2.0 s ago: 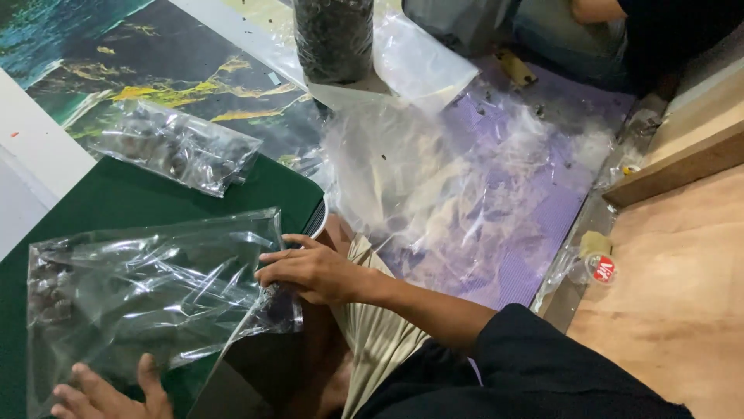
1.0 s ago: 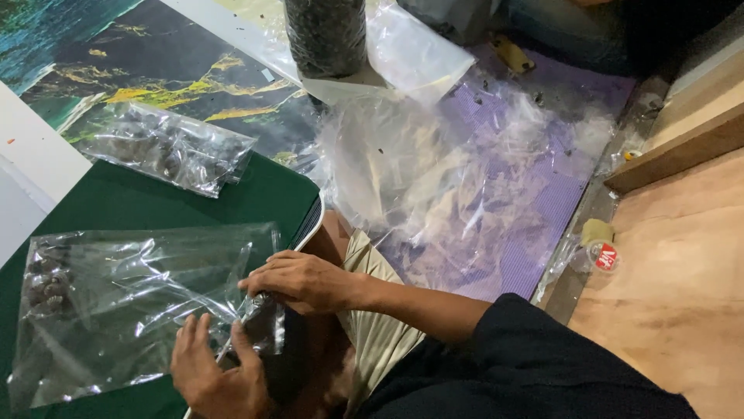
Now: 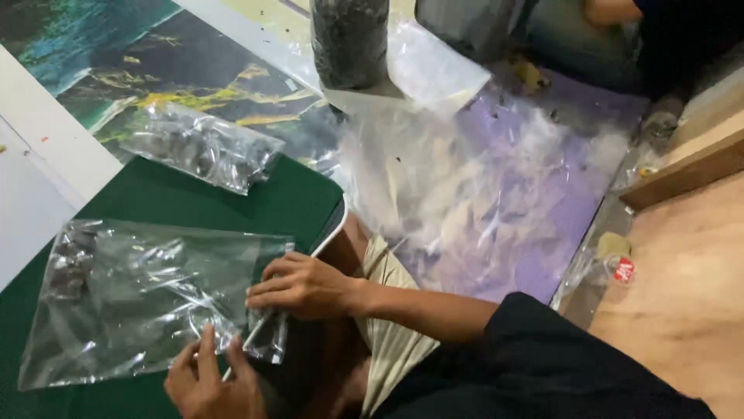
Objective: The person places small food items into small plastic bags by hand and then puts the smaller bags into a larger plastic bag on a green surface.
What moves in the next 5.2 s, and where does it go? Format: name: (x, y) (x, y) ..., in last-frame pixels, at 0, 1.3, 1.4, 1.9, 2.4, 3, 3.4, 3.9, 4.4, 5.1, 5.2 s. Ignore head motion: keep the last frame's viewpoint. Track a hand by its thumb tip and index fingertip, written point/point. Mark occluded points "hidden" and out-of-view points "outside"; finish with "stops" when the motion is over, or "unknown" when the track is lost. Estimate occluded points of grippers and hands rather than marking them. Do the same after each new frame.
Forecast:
large clear plastic bag: (157, 300) (113, 292) (114, 291) (107, 294) (99, 300) (108, 298) (115, 295) (173, 272) (170, 275) (176, 280) (176, 280)
left hand: (235, 343)/(213, 326) (189, 303)/(180, 295) (187, 302)/(178, 294) (192, 305)/(174, 295) (190, 306)/(175, 298) (199, 309)/(184, 297) (219, 307)/(193, 295) (78, 302)/(5, 309) (113, 314)/(49, 304) (115, 308)/(52, 297) (116, 308)/(51, 298)
right hand: (270, 297)/(252, 300) (196, 310)/(228, 308) (182, 307)/(206, 313) (125, 290)/(91, 302) (110, 299)/(104, 301) (118, 295)/(73, 304) (109, 300)/(73, 297) (123, 298)/(84, 301) (111, 305)/(70, 301) (132, 304)/(94, 287) (127, 302)/(96, 278)

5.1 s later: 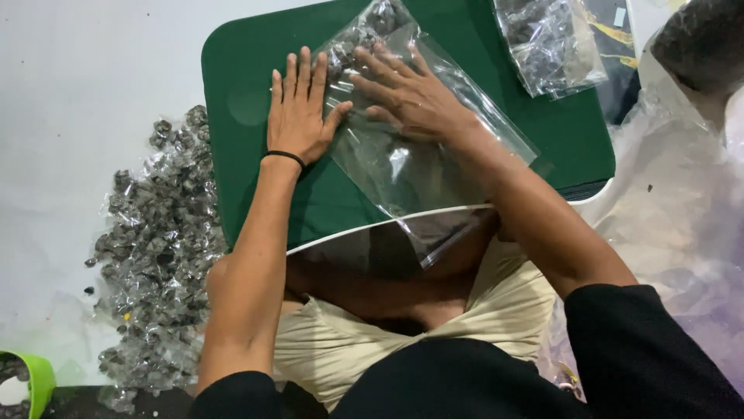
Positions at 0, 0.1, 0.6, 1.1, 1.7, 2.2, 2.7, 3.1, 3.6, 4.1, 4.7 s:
left hand: (348, 104)/(321, 54) (349, 104)/(320, 54) (351, 106)/(322, 55) (345, 106)/(317, 56) (196, 245)/(167, 234) (208, 264)/(194, 255) (202, 256)/(197, 259) (179, 258)/(181, 259) (212, 244)/(180, 229) (237, 243)/(211, 215) (248, 241)/(232, 218)
right hand: (366, 114)/(353, 74) (369, 110)/(360, 69) (378, 112)/(370, 69) (461, 261)/(451, 215) (422, 327)/(431, 326) (385, 325)/(388, 320) (388, 323)/(390, 320) (388, 322)/(390, 320) (386, 320)/(389, 319) (281, 320)/(277, 314) (252, 280)/(252, 270)

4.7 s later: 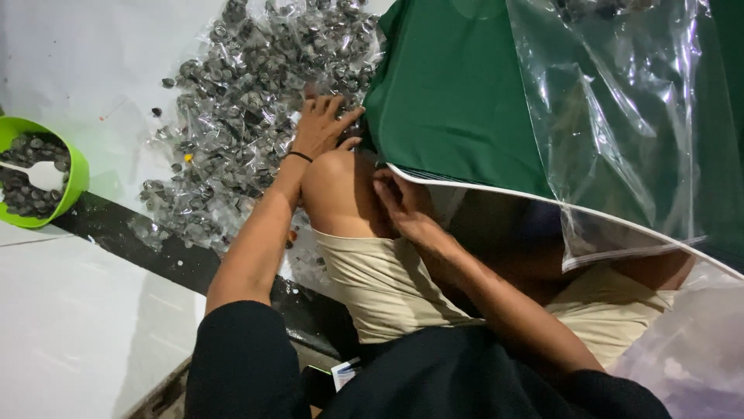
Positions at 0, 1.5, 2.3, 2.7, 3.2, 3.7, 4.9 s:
small clear bag of dark pieces: hidden hidden (306, 85) (293, 82) (290, 94) (294, 92) (307, 99)
left hand: (360, 140)/(361, 108) (325, 84)/(322, 84) (316, 82)/(313, 81) (289, 65)/(290, 64) (285, 72)/(285, 70) (265, 77)/(287, 52) (279, 83)/(310, 62)
right hand: (379, 188)/(378, 177) (379, 154)/(379, 147) (357, 107)/(355, 97) (361, 117)/(355, 102) (356, 116)/(350, 80) (357, 118)/(354, 104) (318, 97)/(313, 81)

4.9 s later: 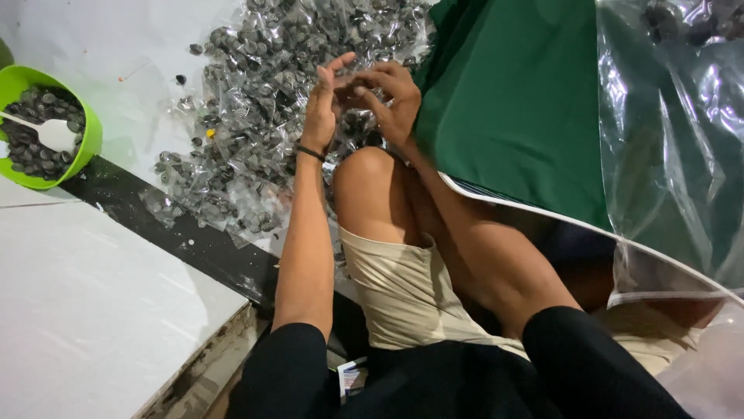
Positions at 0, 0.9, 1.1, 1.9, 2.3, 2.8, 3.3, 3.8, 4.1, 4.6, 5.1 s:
small clear bag of dark pieces: (346, 93) (339, 93) (340, 90) (317, 88) (318, 91) (326, 96) (337, 85) (331, 89) (330, 87) (333, 98) (334, 98)
small clear bag of dark pieces: hidden hidden hidden hidden (368, 92) (359, 82) (357, 64) (315, 62) (313, 63) (319, 71) (317, 75)
left hand: (321, 72)/(354, 52) (314, 73)/(354, 51) (351, 99)/(345, 58) (332, 93)/(321, 76) (340, 94)/(328, 84) (356, 100)/(329, 76) (354, 80)/(349, 73) (327, 76)/(327, 71) (326, 77)/(325, 74) (330, 86)/(331, 86) (328, 89)/(327, 89)
right hand: (359, 92)/(357, 75) (348, 104)/(336, 76) (350, 88)/(341, 72) (380, 98)/(378, 66) (378, 97)/(374, 79) (384, 74)/(382, 65) (375, 58)/(376, 44) (394, 83)/(396, 79) (376, 101)/(388, 84) (374, 97)/(386, 82) (395, 69)/(392, 69)

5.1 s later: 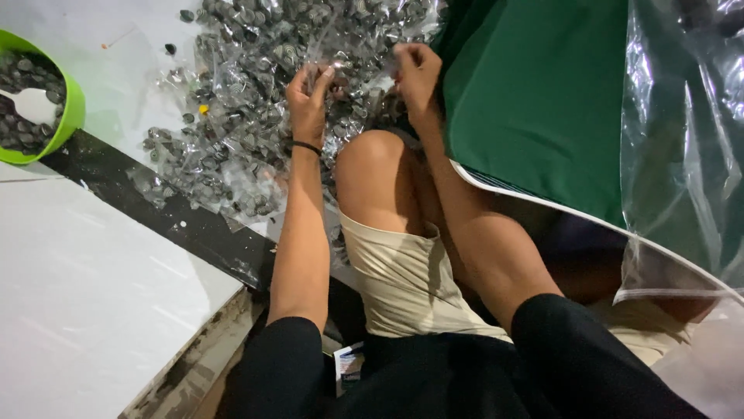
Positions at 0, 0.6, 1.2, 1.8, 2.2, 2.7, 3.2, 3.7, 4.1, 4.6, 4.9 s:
small clear bag of dark pieces: (319, 56) (313, 62) (310, 61) (309, 62) (308, 63) (308, 58) (307, 60) (304, 60) (303, 57) (303, 59) (302, 63)
left hand: (330, 72)/(329, 71) (325, 71)/(325, 73) (322, 72)/(322, 71) (320, 72)/(322, 70) (322, 73)/(321, 73) (322, 71)/(321, 67) (321, 71)/(321, 72) (319, 71)/(319, 69) (316, 70)/(316, 63) (316, 73)/(315, 65) (318, 75)/(318, 71)
right hand: (403, 52)/(399, 51) (397, 97)/(398, 93) (397, 82)/(407, 77) (395, 73)/(400, 81) (390, 49)/(385, 58) (416, 72)/(421, 80) (392, 96)/(390, 87) (402, 76)/(405, 69) (410, 85)/(415, 81) (399, 60)/(396, 67) (422, 58)/(404, 65)

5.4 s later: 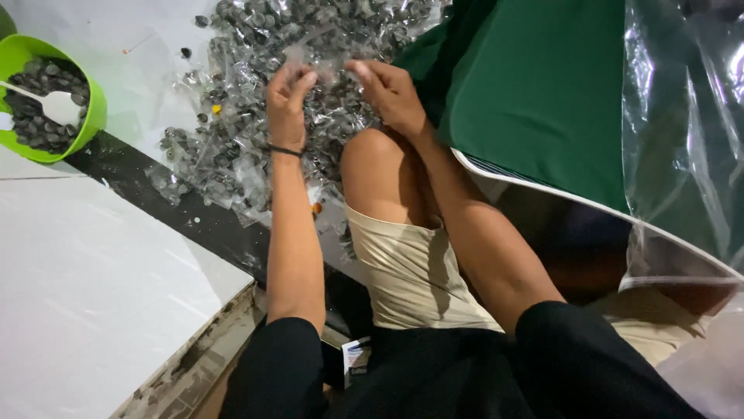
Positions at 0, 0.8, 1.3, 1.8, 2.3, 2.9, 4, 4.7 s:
small clear bag of dark pieces: (325, 79) (451, 156) (576, 123) (665, 145) (659, 153) (637, 166) (602, 157) (589, 153)
small clear bag of dark pieces: (296, 65) (413, 52) (464, 88) (570, 133) stops
handful of loose dark food pieces: hidden hidden (689, 205) (714, 205) outside outside (697, 84) hidden
left hand: (309, 78)/(308, 69) (422, 81)/(429, 46) (516, 132)/(557, 49) (581, 173)/(592, 71) (602, 183)/(622, 152) (611, 206)/(621, 154) (590, 196)/(601, 123) (587, 183)/(611, 122)
right hand: (358, 73)/(343, 68) (473, 203)/(459, 195) (660, 167)/(620, 163) (690, 168)/(654, 156) (740, 142)/(705, 142) (732, 156)/(691, 154) (654, 131)/(652, 93) unknown

